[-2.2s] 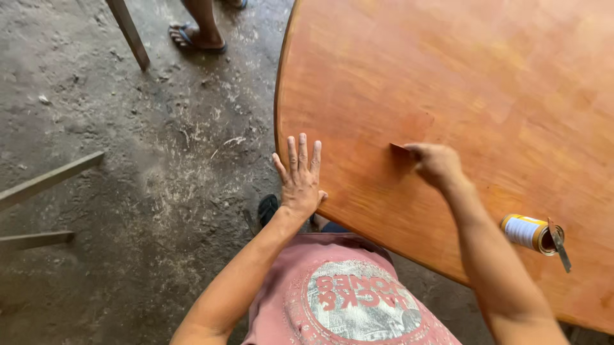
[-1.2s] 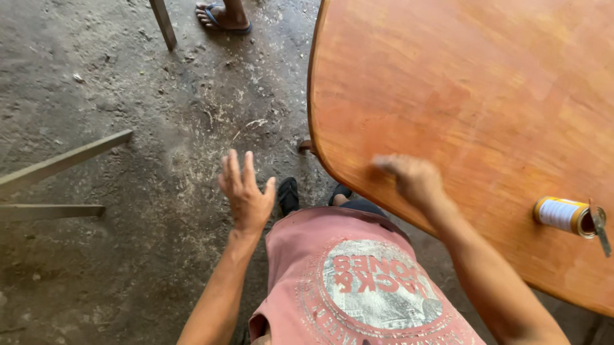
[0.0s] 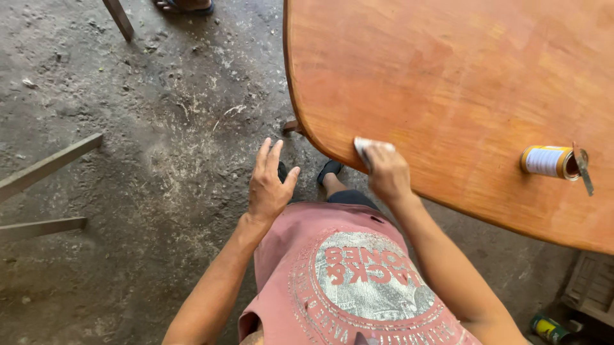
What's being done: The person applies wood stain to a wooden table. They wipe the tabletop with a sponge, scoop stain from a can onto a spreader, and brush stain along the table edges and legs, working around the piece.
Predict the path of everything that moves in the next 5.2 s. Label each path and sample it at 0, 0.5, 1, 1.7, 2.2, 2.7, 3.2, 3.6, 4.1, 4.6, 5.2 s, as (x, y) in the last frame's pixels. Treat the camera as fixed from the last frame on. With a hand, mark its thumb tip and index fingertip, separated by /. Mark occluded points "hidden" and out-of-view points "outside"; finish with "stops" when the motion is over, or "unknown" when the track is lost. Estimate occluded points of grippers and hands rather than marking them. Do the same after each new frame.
flat square metal spreader: (368, 149) (391, 162) (360, 152) (406, 194) (445, 258) (463, 298) (508, 286) (543, 271) (557, 233) (470, 230) (491, 221)
small yellow stain can with white label: (553, 162) (553, 162) (553, 162) (553, 162) (553, 162) (553, 162) (553, 162) (553, 162) (553, 162) (521, 145) (556, 174)
narrow metal knife: (582, 169) (582, 169) (582, 169) (582, 169) (582, 169) (582, 169) (582, 169) (582, 169) (582, 169) (538, 133) (578, 165)
left hand: (296, 170)/(277, 141) (292, 169)/(274, 141) (281, 166)/(274, 156) (293, 162)/(294, 158) (353, 197)/(345, 196) (412, 249)/(415, 238) (449, 238)/(451, 222) (524, 266)/(549, 246) (544, 227)/(546, 228) (465, 236)/(463, 233) (483, 229)/(479, 226)
right hand: (376, 153)/(367, 141) (397, 175)/(385, 160) (367, 157)/(355, 148) (406, 197)/(408, 187) (444, 258)/(450, 249) (470, 303)/(471, 297) (510, 294)/(517, 286) (543, 275)/(548, 266) (562, 239)/(574, 228) (504, 168)/(551, 127) (550, 185)/(584, 163)

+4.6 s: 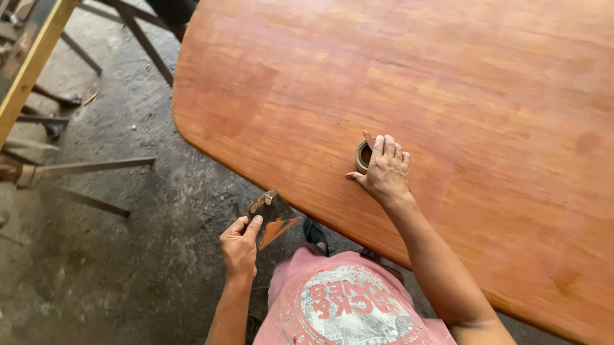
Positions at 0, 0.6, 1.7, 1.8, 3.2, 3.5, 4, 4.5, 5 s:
flat square metal spreader: (272, 217) (290, 210) (459, 219) (462, 228) (469, 240) (468, 259) (469, 266) (469, 237) (476, 211)
small yellow stain can with white label: (366, 157) (417, 192) (487, 244) stops
narrow metal knife: (370, 142) (434, 181) (498, 290) (502, 292) (512, 287) (502, 276) (504, 269) (527, 295) (546, 302)
left hand: (259, 217)/(262, 217) (274, 213)/(273, 211) (445, 227)/(442, 215) (448, 229)/(442, 218) (456, 231)/(450, 224) (459, 248)/(449, 237) (457, 251)/(452, 242) (456, 232)/(450, 225) (465, 212)/(467, 208)
right hand: (349, 178)/(384, 137) (408, 203)/(440, 179) (500, 291)/(491, 278) (501, 293)/(493, 280) (521, 299)/(523, 288) (514, 288)/(514, 276) (515, 287)/(515, 276) (547, 313)/(546, 311) (551, 323)/(559, 306)

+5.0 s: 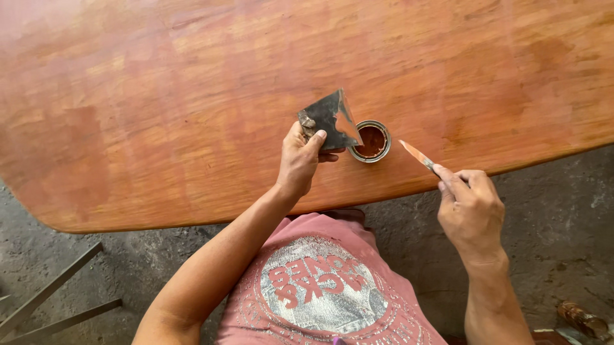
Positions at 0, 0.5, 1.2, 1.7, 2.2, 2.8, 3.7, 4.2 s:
flat square metal spreader: (332, 122) (349, 145) (347, 148) (336, 151) (338, 146) (345, 149) (346, 155) (326, 128)
narrow metal knife: (428, 163) (388, 166) (374, 175) (387, 155) (413, 162) (373, 180) (374, 174) (370, 172)
left hand: (322, 130)/(324, 124) (337, 141)/(344, 133) (335, 142)/(342, 139) (325, 144)/(332, 139) (327, 140)/(326, 140) (332, 142)/(336, 134) (334, 148)/(339, 140) (321, 137)/(310, 130)
right hand: (438, 180)/(435, 161) (398, 177)/(396, 166) (384, 180)/(380, 169) (394, 164)/(394, 152) (431, 170)/(432, 169) (385, 185)/(381, 171) (385, 178)/(382, 164) (379, 184)/(381, 168)

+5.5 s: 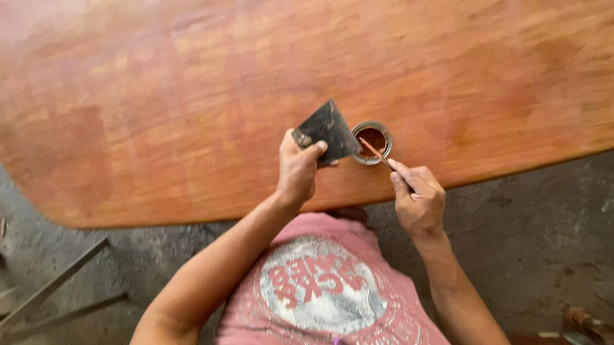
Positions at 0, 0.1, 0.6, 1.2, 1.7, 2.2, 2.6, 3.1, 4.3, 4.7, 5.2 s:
flat square metal spreader: (327, 133) (331, 133) (314, 134) (322, 129) (350, 124) (367, 124) (356, 129) (336, 126) (233, 150) outside (165, 57)
narrow metal knife: (386, 161) (371, 167) (398, 142) (393, 142) (420, 154) (393, 153) (388, 165) (405, 157) (335, 149) hidden hidden
left hand: (324, 139)/(319, 129) (326, 141)/(322, 131) (307, 140)/(306, 132) (305, 132)/(316, 129) (336, 127)/(342, 125) (344, 127)/(350, 127) (335, 133)/(341, 131) (315, 132)/(318, 133) (181, 149)/(169, 139) (201, 155)/(180, 140) (203, 160)/(179, 142)
right hand: (390, 173)/(391, 158) (386, 175)/(385, 161) (433, 145)/(419, 134) (416, 136)/(420, 135) (444, 158)/(446, 150) (405, 164)/(404, 150) (402, 179)/(401, 163) (411, 160)/(410, 146) (235, 146)/(232, 139) outside (169, 45)/(158, 51)

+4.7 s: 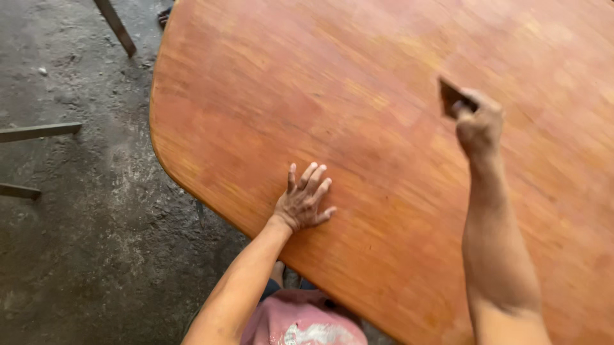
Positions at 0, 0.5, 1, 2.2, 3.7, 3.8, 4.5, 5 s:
flat square metal spreader: (455, 98) (390, 122) (391, 111) outside outside outside (459, 22) (547, 13)
right hand: (459, 102)/(454, 89) (406, 121)/(390, 113) (408, 102)/(406, 97) outside outside outside (478, 9)/(471, 8) (526, 23)/(522, 21)

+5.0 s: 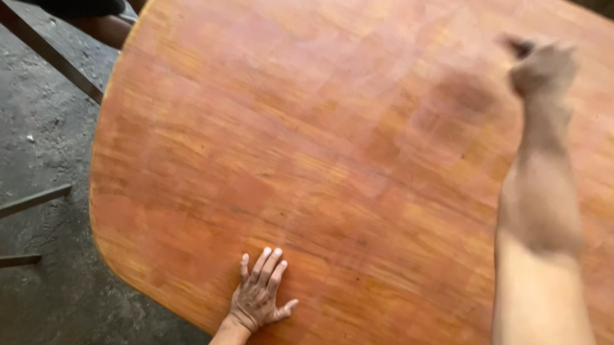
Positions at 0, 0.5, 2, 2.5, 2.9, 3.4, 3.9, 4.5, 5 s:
flat square metal spreader: (518, 47) hidden (288, 64) (311, 16) (219, 15) (233, 105) outside outside outside
left hand: (296, 300)/(282, 261) (295, 299)/(281, 261) (226, 125)/(207, 89) (230, 130)/(210, 91) (230, 130)/(210, 95) (228, 120)/(214, 96) (138, 161)/(131, 132) outside outside

